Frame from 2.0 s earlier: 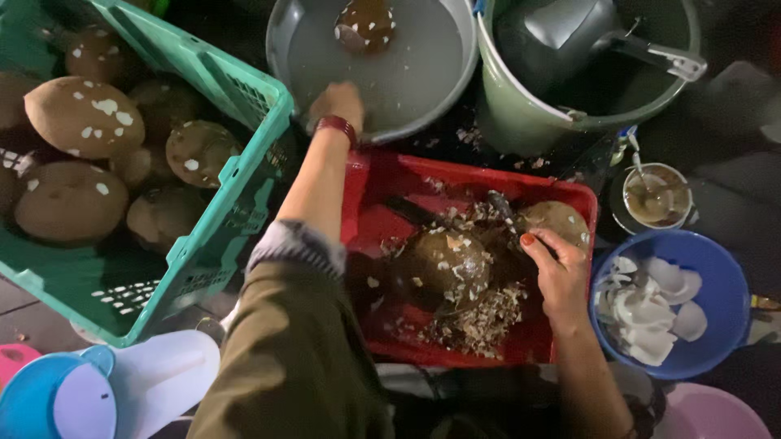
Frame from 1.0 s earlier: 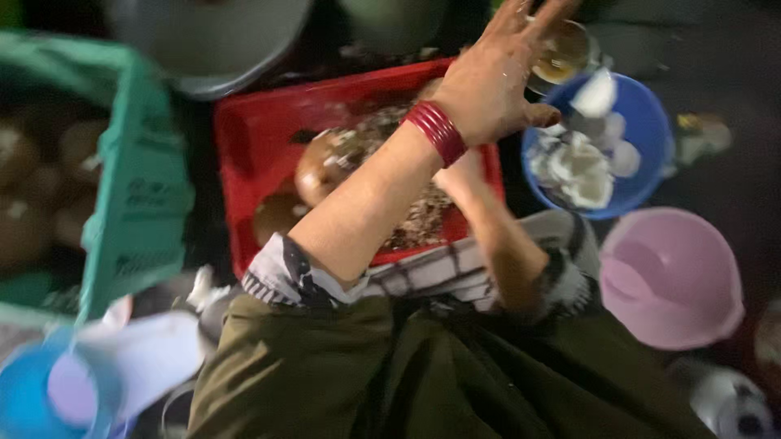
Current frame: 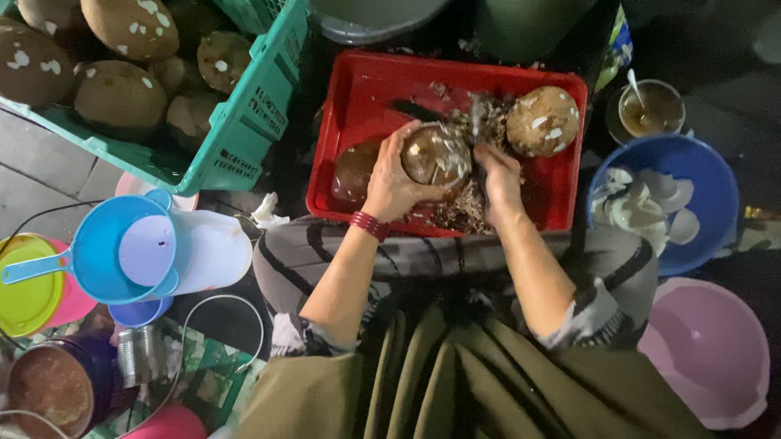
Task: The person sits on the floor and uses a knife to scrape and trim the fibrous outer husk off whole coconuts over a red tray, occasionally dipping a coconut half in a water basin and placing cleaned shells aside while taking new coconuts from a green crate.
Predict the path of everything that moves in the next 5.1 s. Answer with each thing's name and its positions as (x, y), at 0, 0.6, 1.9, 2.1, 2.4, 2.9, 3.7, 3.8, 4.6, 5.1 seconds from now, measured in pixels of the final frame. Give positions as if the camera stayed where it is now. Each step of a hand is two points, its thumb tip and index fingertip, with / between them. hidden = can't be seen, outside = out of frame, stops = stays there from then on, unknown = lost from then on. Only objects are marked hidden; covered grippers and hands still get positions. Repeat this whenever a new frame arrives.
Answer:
metal peeling knife: (476, 119) (463, 131) (461, 120) (422, 169) (415, 163) (470, 116) (415, 160) (452, 134) (458, 136) (459, 133)
left hand: (444, 190)/(415, 116) (450, 193)/(415, 119) (449, 199)/(423, 139) (452, 181)/(433, 130) (455, 179)/(441, 133) (457, 193)/(431, 134) (441, 157)/(431, 128) (451, 195)/(428, 139) (443, 200)/(436, 139) (457, 199)/(440, 131)
right hand: (481, 150)/(473, 145) (471, 149)/(466, 142) (465, 160)/(455, 160) (459, 169)/(456, 165) (452, 159)/(452, 152) (473, 149)/(466, 136) (454, 164)/(454, 150) (459, 154)/(453, 148) (460, 158)/(454, 138) (472, 156)/(466, 143)

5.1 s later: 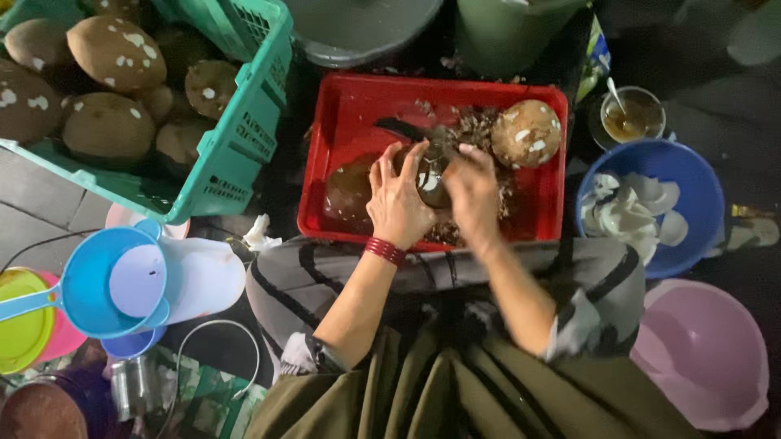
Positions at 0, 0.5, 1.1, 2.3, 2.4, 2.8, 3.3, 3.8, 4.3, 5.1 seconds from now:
metal peeling knife: (442, 149) (443, 140) (463, 159) hidden hidden (466, 132) (532, 120) (470, 143) (495, 133) (475, 146)
coconut section with a pale round sprout inside: (427, 178) (425, 173) (424, 178) (406, 157) (403, 155) (411, 164) (405, 170) (420, 144) (442, 154) (432, 183)
hollow coconut half with patchy brown skin: hidden hidden hidden (438, 153) (439, 146) (445, 130) (470, 146) hidden hidden hidden
left hand: (444, 213)/(422, 149) (435, 209)/(416, 150) (420, 229)/(415, 142) (409, 196)/(390, 128) (410, 190)/(390, 127) (407, 192)/(399, 129) (374, 186)/(390, 138) (406, 179)/(390, 118) (424, 179)/(421, 122) (416, 171)/(428, 144)
right hand: (456, 170)/(450, 158) (450, 159)/(449, 154) (459, 167)/(461, 160) (437, 185)/(446, 135) (444, 176)/(455, 132) (472, 148)/(473, 119) (506, 132)/(507, 118) (449, 158)/(456, 128) (467, 178)/(496, 143) (463, 178)/(449, 149)

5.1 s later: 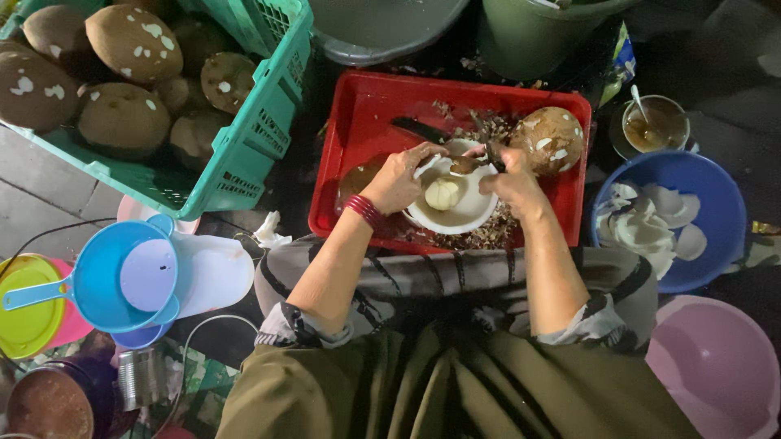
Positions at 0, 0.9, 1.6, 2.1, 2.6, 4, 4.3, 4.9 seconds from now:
metal peeling knife: (494, 154) (497, 99) (475, 130) (527, 104) hidden (460, 146) (449, 147) (447, 140)
coconut section with a pale round sprout inside: (449, 193) (441, 132) (398, 142) stops
hollow coconut half with patchy brown skin: hidden hidden (453, 164) (480, 129) (442, 156) (447, 175) stops
dark brown coconut half: (360, 184) hidden (356, 183) (431, 174) (422, 202) hidden hidden hidden
left hand: (432, 178)/(447, 151) (407, 163)/(397, 102) (373, 208)/(349, 158) (460, 198)/(421, 144) (410, 169)/(401, 131) (471, 199)/(446, 147) (466, 198)/(443, 144) (470, 205)/(451, 151)
right hand: (480, 186)/(467, 156) (470, 140)/(480, 120) (475, 152)/(488, 122) (512, 129)/(522, 117) (439, 215)/(439, 193) (470, 160)/(474, 145) (474, 152)/(474, 139) (471, 153)/(474, 146)

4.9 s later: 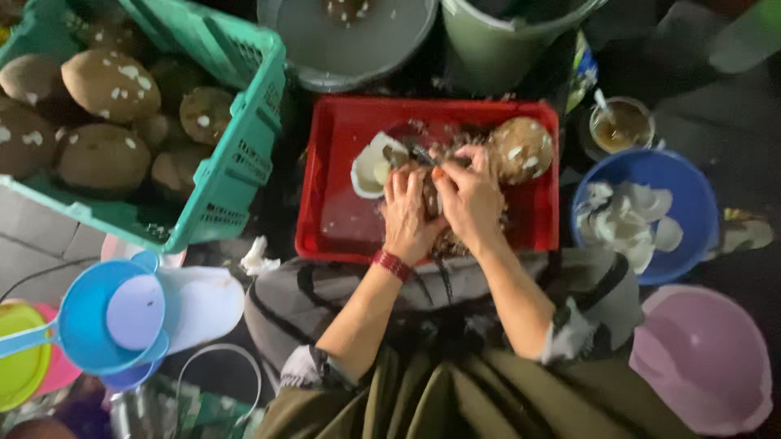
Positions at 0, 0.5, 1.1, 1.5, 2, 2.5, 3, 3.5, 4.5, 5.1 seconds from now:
metal peeling knife: (423, 156) (440, 148) (427, 167) (443, 157) (457, 148) (447, 160) (457, 148) (454, 151) (451, 144) (443, 154)
left hand: (451, 216)/(428, 167) (451, 221)/(428, 170) (442, 212)/(418, 165) (442, 217)/(422, 169) (432, 206)/(411, 168) (447, 211)/(426, 168) (450, 217)/(431, 168) (450, 210)/(412, 155) (448, 214)/(426, 161) (448, 215)/(424, 159)
right hand: (448, 167)/(450, 159) (447, 158)/(454, 161) (455, 177)/(456, 171) (455, 171)/(449, 163) (468, 167)/(458, 161) (453, 167)/(451, 161) (452, 164)/(466, 156) (468, 173)/(459, 166) (451, 173)/(448, 171) (447, 170)/(444, 167)

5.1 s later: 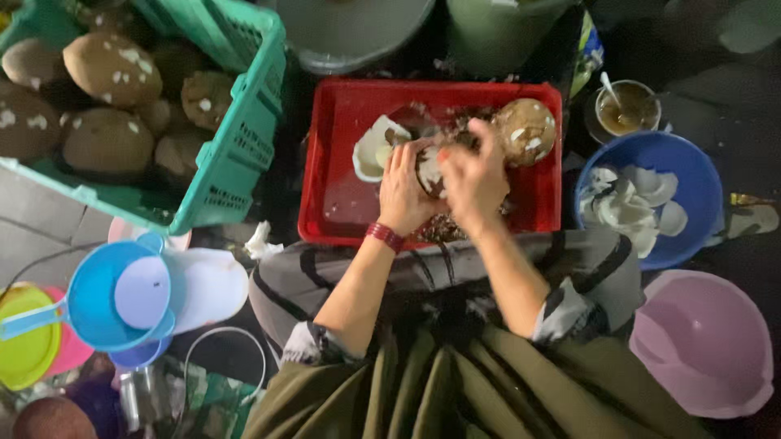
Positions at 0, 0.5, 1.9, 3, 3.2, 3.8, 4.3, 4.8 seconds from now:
metal peeling knife: (442, 140) (466, 124) (454, 130) (452, 131) (415, 164) (411, 147) (473, 121) (465, 123)
hollow coconut half with patchy brown skin: (433, 171) (429, 176) (435, 168) (433, 161) (432, 155) (438, 157) (445, 159) (439, 164)
left hand: (447, 201)/(424, 145) (441, 206)/(419, 146) (446, 209)/(422, 133) (440, 197)/(428, 135) (447, 180)/(437, 128) (449, 184)/(442, 128) (453, 197)/(431, 131) (441, 200)/(434, 138)
right hand: (446, 156)/(443, 153) (474, 137)/(462, 134) (449, 151)/(446, 145) (449, 159)/(450, 146) (444, 161)/(445, 147) (447, 154)/(451, 152) (471, 163)/(466, 148) (465, 164)/(460, 144)

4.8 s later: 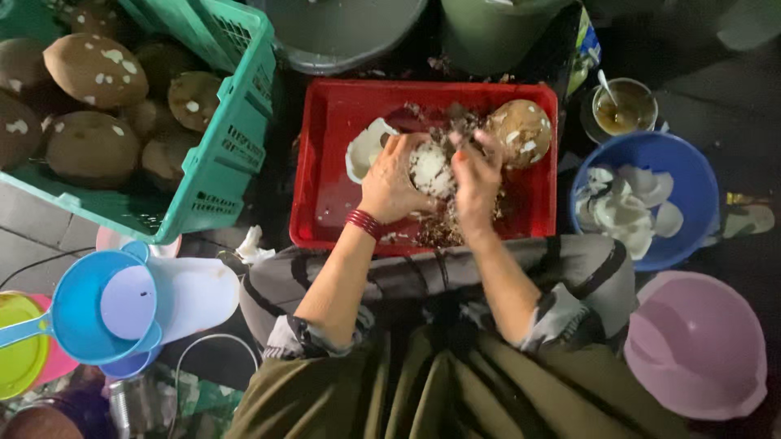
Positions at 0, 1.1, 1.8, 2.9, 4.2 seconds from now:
metal peeling knife: (458, 127) (397, 163) (423, 151) (450, 145) (480, 142)
hollow coconut half with patchy brown skin: (431, 168) (431, 161) (427, 176) (431, 172) (450, 207)
left hand: (434, 204)/(425, 141) (438, 184)/(433, 131) (434, 204)/(412, 131) (447, 195)/(417, 130) (442, 248)/(445, 164)
right hand: (457, 168)/(452, 149) (435, 166)/(435, 155) (454, 160)/(455, 149) (447, 158)/(447, 148) (489, 169)/(480, 157)

